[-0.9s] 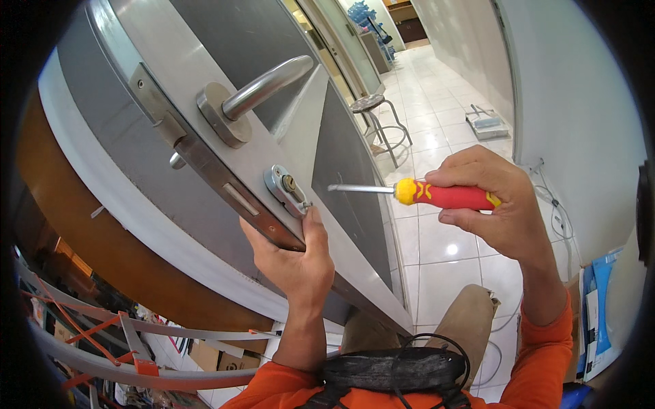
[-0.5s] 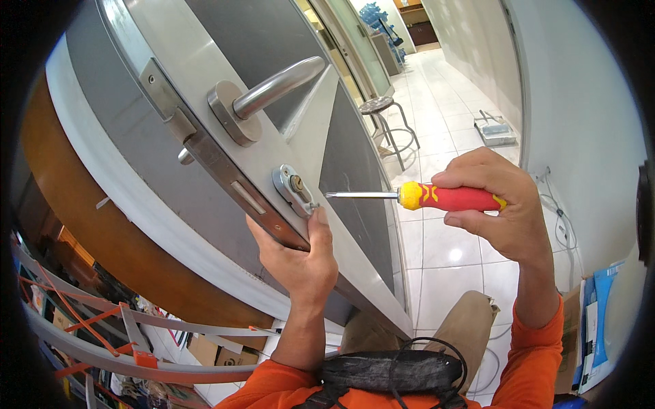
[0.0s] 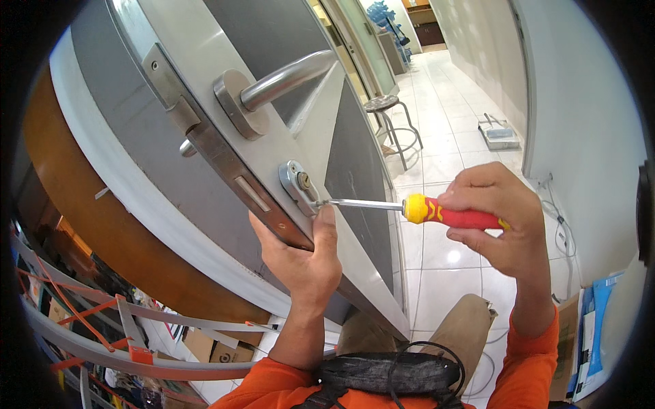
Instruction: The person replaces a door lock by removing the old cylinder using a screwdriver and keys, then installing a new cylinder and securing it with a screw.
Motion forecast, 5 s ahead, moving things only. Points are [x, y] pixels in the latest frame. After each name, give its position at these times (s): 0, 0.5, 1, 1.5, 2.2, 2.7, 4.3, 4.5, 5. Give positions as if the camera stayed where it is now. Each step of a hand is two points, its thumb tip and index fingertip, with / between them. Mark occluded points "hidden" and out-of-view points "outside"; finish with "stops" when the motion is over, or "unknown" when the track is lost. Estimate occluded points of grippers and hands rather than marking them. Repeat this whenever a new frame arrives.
red and yellow screwdriver: [430, 210] [423, 235] [432, 191] [423, 169] [425, 181] [420, 172] [420, 181] [419, 182] [414, 178]
left hand: [322, 206]/[287, 189] [328, 208]/[275, 183] [333, 210]/[269, 178] [326, 210]/[276, 181] [329, 212]/[266, 184] [324, 211]/[282, 186] [324, 211]/[288, 187] [324, 210]/[289, 188] [322, 209]/[278, 185]
right hand: [454, 227]/[444, 199] [451, 258]/[436, 255] [461, 206]/[480, 164] [470, 145]/[469, 117] [474, 155]/[475, 123] [467, 159]/[463, 128] [474, 163]/[471, 129] [464, 156]/[463, 135] [459, 158]/[458, 128]

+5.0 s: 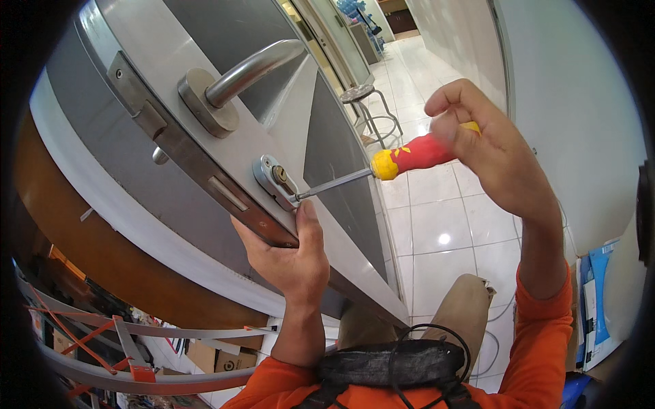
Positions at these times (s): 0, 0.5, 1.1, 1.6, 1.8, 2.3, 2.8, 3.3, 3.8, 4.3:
red and yellow screwdriver: [394, 162] [395, 167] [396, 173] [396, 172] [395, 173] [391, 180] [395, 114] [375, 135] [372, 127] [384, 130]
left hand: [302, 204]/[255, 184] [303, 204]/[251, 185] [300, 203]/[259, 185] [301, 207]/[263, 189] [301, 205]/[263, 188] [309, 204]/[251, 183] [310, 205]/[253, 185] [307, 207]/[258, 184] [310, 207]/[254, 185] [316, 205]/[256, 181]
right hand: [438, 136]/[435, 106] [442, 141]/[441, 112] [436, 181]/[433, 141] [426, 184]/[396, 155] [422, 185]/[402, 165] [421, 178]/[391, 160] [424, 140]/[391, 97] [402, 143]/[365, 118] [398, 136]/[358, 117] [400, 150]/[377, 129]

